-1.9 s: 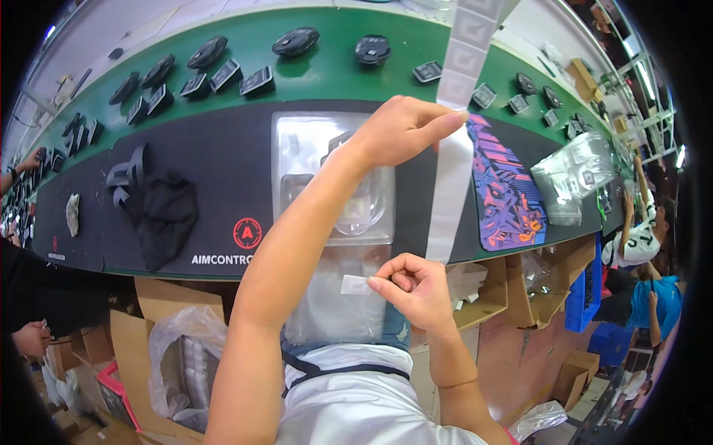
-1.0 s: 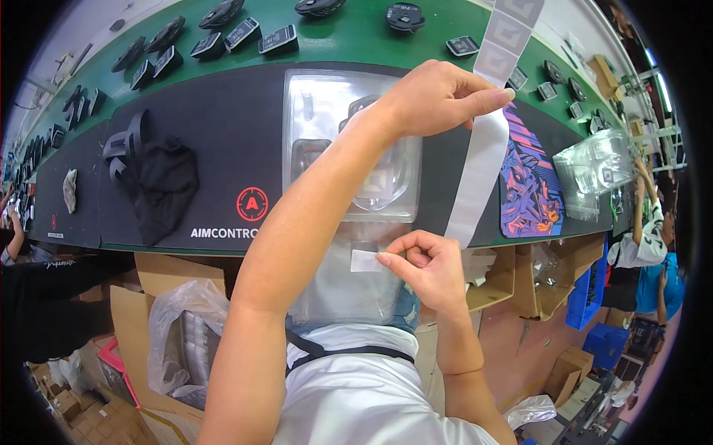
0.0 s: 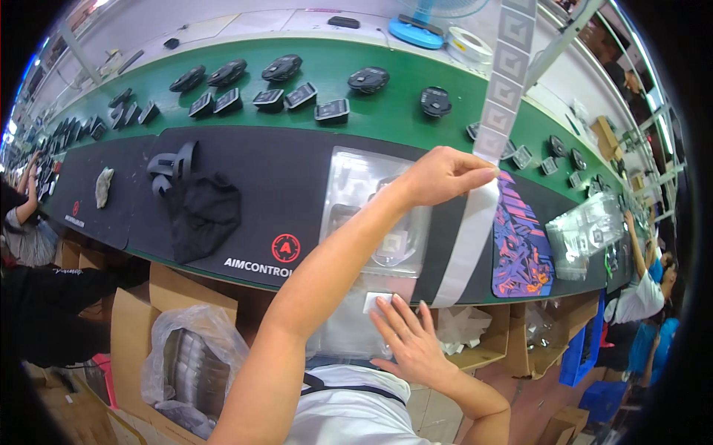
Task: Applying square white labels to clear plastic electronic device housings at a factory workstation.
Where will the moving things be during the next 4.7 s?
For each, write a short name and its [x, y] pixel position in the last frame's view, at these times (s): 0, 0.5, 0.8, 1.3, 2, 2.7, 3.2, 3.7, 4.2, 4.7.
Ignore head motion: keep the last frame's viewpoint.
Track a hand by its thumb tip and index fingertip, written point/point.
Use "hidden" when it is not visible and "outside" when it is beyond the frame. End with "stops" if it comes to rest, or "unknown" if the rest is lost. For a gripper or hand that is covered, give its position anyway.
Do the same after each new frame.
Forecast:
long label backing strip: [485, 178] [474, 169] [468, 167] [474, 134] [452, 177] [462, 176] [461, 161] [464, 167] [474, 172] [467, 181]
clear plastic housing cover: [356, 317] [359, 323] [358, 309] [362, 204] [372, 208] [356, 206] [375, 216] stops
left hand: [490, 174]/[493, 172] [470, 162]/[479, 166] [464, 138]/[475, 150] [476, 154]/[480, 119] [427, 208]/[460, 158] [439, 212]/[467, 156] [459, 178]/[468, 169] [463, 199]/[476, 161] [466, 201]/[471, 195] [462, 210]/[458, 204]
right hand: [376, 368]/[368, 315] [373, 363]/[368, 352] [361, 307]/[382, 280] [377, 241]/[416, 215] [375, 258]/[404, 211] [367, 240]/[398, 214] [377, 266]/[408, 235] [464, 255]/[483, 228] [469, 214]/[485, 195] [479, 210]/[489, 207]

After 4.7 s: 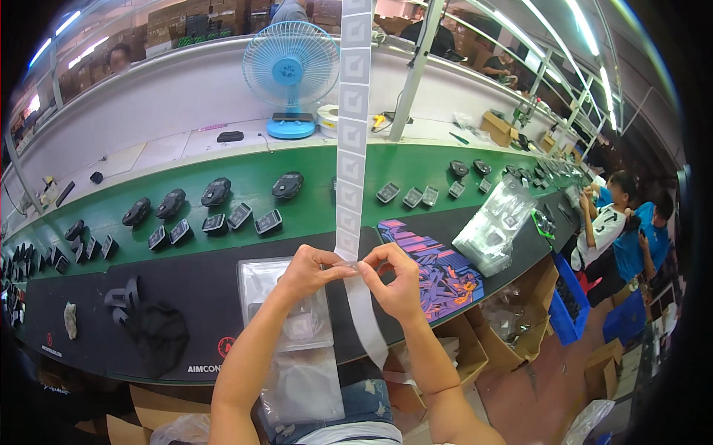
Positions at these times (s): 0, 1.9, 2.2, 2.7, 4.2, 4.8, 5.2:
long label backing strip: [348, 247] [359, 259] [359, 258] [352, 254] [342, 202] [358, 231] [347, 230]
square white label: [350, 265] [315, 376] [314, 373] [320, 371] hidden hidden hidden
clear plastic housing cover: [301, 386] [301, 386] [301, 386] [301, 386] [298, 307] [282, 298] [281, 294]
left hand: [352, 271]/[349, 268] [362, 248]/[366, 241] [361, 248]/[365, 240] [356, 244]/[360, 236] [371, 215]/[377, 227] [362, 261]/[369, 231] [354, 262]/[352, 214]
right hand: [359, 267]/[367, 260] [324, 372]/[332, 371] [324, 368]/[333, 367] [325, 414]/[318, 372] [320, 322]/[333, 296] [331, 339]/[340, 309] [377, 307]/[384, 280]

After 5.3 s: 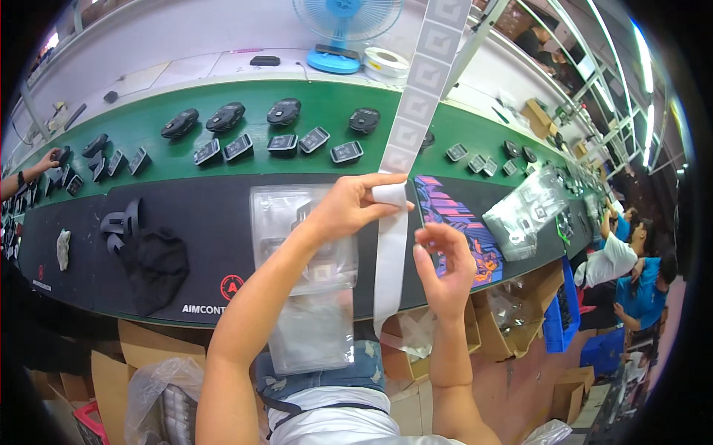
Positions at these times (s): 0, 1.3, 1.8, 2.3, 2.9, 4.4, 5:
long label backing strip: [391, 187] [400, 209] [395, 210] [394, 208] [395, 208] [389, 175] [396, 197]
clear plastic housing cover: [312, 330] [312, 330] [312, 330] [312, 330] [312, 330] [305, 245] [301, 239]
left hand: [395, 211]/[407, 174] [406, 191]/[403, 205] [406, 190]/[402, 206] [404, 194]/[404, 197] [405, 192]/[406, 197] [383, 198]/[390, 155] [393, 217]/[388, 205]
right hand: [416, 250]/[429, 226] [340, 316]/[350, 313] [342, 312]/[350, 310] [342, 306]/[345, 297] [347, 375]/[329, 333] [340, 287]/[360, 256] [408, 211]/[422, 206]

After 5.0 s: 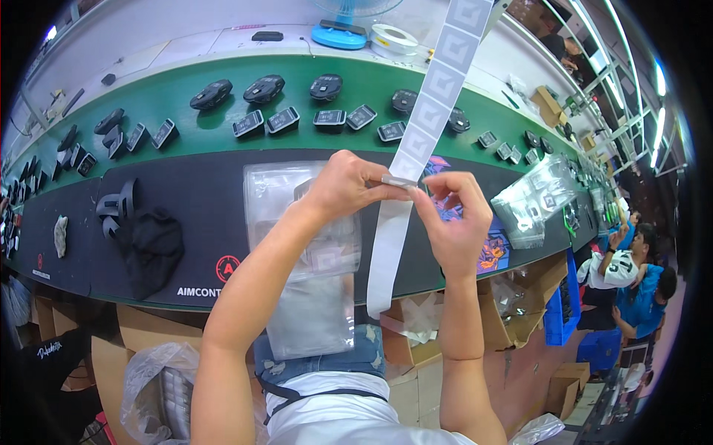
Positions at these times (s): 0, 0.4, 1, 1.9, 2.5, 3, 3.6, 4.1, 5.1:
long label backing strip: [403, 176] [409, 165] [402, 167] [404, 157] [407, 165] [406, 153] [456, 179] [379, 140] [410, 182]
square white label: [401, 181] [431, 228] [326, 306] [327, 300] [328, 301] [326, 304] hidden hidden hidden
clear plastic housing cover: [311, 316] [311, 316] [311, 316] [311, 316] [310, 318] [314, 319] [295, 229] [291, 219] [296, 213]
left hand: [400, 196]/[395, 184] [400, 167]/[410, 158] [403, 151]/[405, 159] [403, 149]/[406, 149] [407, 161]/[412, 150] [393, 150]/[405, 144] [397, 136]/[429, 120] [375, 135]/[382, 122] [409, 205]/[399, 201]
right hand: [416, 191]/[431, 186] [432, 236]/[445, 238] [336, 301]/[343, 300] [324, 350]/[330, 299] [355, 355]/[339, 349] [337, 328]/[345, 302] [310, 268]/[319, 243] [302, 262]/[322, 227] [429, 197]/[438, 193]

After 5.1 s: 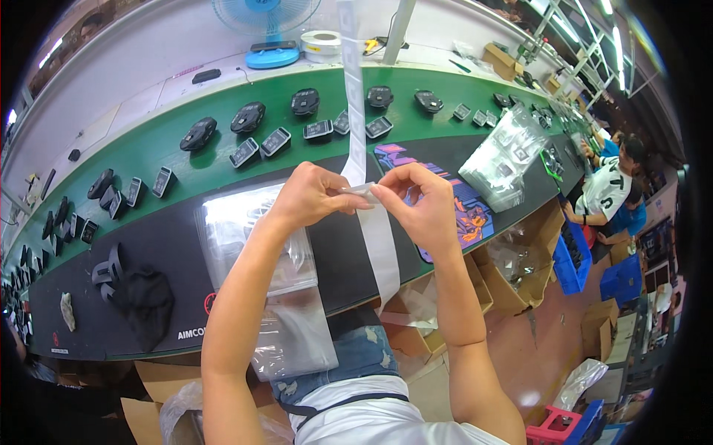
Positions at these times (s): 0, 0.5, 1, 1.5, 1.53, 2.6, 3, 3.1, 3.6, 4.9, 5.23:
long label backing strip: [356, 180] [357, 172] [349, 161] [348, 159] [347, 159] [328, 148] [311, 152] [306, 147] [308, 144] [331, 174] [345, 181]
square white label: [359, 190] [377, 222] [306, 322] [301, 321] [300, 320] [305, 310] [291, 311] [288, 308] [270, 301] hidden hidden
clear plastic housing cover: [290, 337] [290, 337] [290, 337] [290, 337] [290, 337] [290, 337] [281, 336] [280, 335] [261, 308] [249, 246] [249, 246]
left hand: [362, 203]/[352, 201] [345, 155]/[364, 162] [328, 127]/[358, 146] [322, 123]/[350, 140] [321, 122]/[350, 139] [304, 119]/[336, 131] [275, 117]/[315, 130] [270, 116]/[310, 128] [277, 113]/[312, 127] [337, 185]/[341, 172] [353, 201]/[349, 198]
right hand: [374, 191]/[383, 184] [392, 227]/[401, 227] [316, 320]/[322, 319] [311, 319]/[318, 318] [310, 319]/[317, 318] [329, 371]/[299, 315] [325, 366]/[305, 360] [313, 345]/[298, 333] [283, 298]/[287, 232] [356, 257]/[358, 235] [370, 199]/[381, 186]

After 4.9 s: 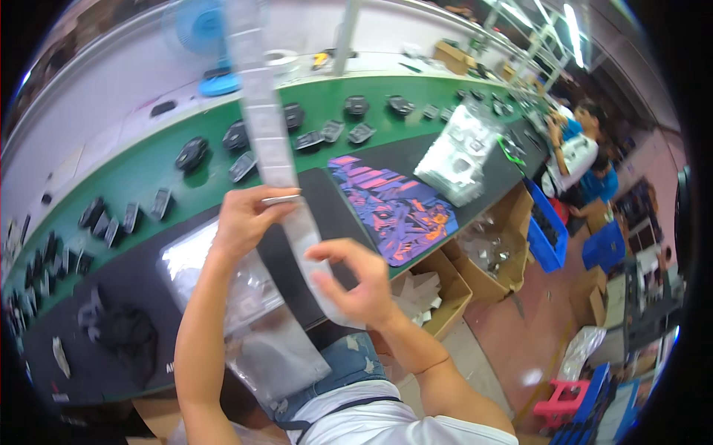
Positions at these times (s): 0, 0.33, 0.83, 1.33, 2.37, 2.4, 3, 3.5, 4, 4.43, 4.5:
long label backing strip: [285, 195] [298, 199] [309, 196] [302, 201] [293, 184] [289, 181] [289, 185] [296, 187] [309, 190] stops
square white label: hidden [306, 211] [339, 272] [287, 340] [291, 323] [291, 323] [290, 316] [290, 318] [293, 314] stops
left hand: [292, 205]/[294, 192] [308, 219]/[305, 215] [300, 187]/[313, 192] [300, 181]/[310, 198] [295, 174]/[297, 191] [295, 175]/[296, 191] [298, 183]/[300, 189] [306, 188]/[305, 199] [319, 192]/[316, 199] stops
right hand: [317, 272]/[315, 250] [323, 214]/[331, 201] [341, 268]/[355, 262] [293, 333]/[299, 327] [310, 363]/[292, 316] [310, 363]/[292, 315] [308, 350]/[293, 305] [313, 364]/[291, 307] [334, 365]/[290, 312] [356, 361]/[326, 357] [352, 353]/[318, 337]

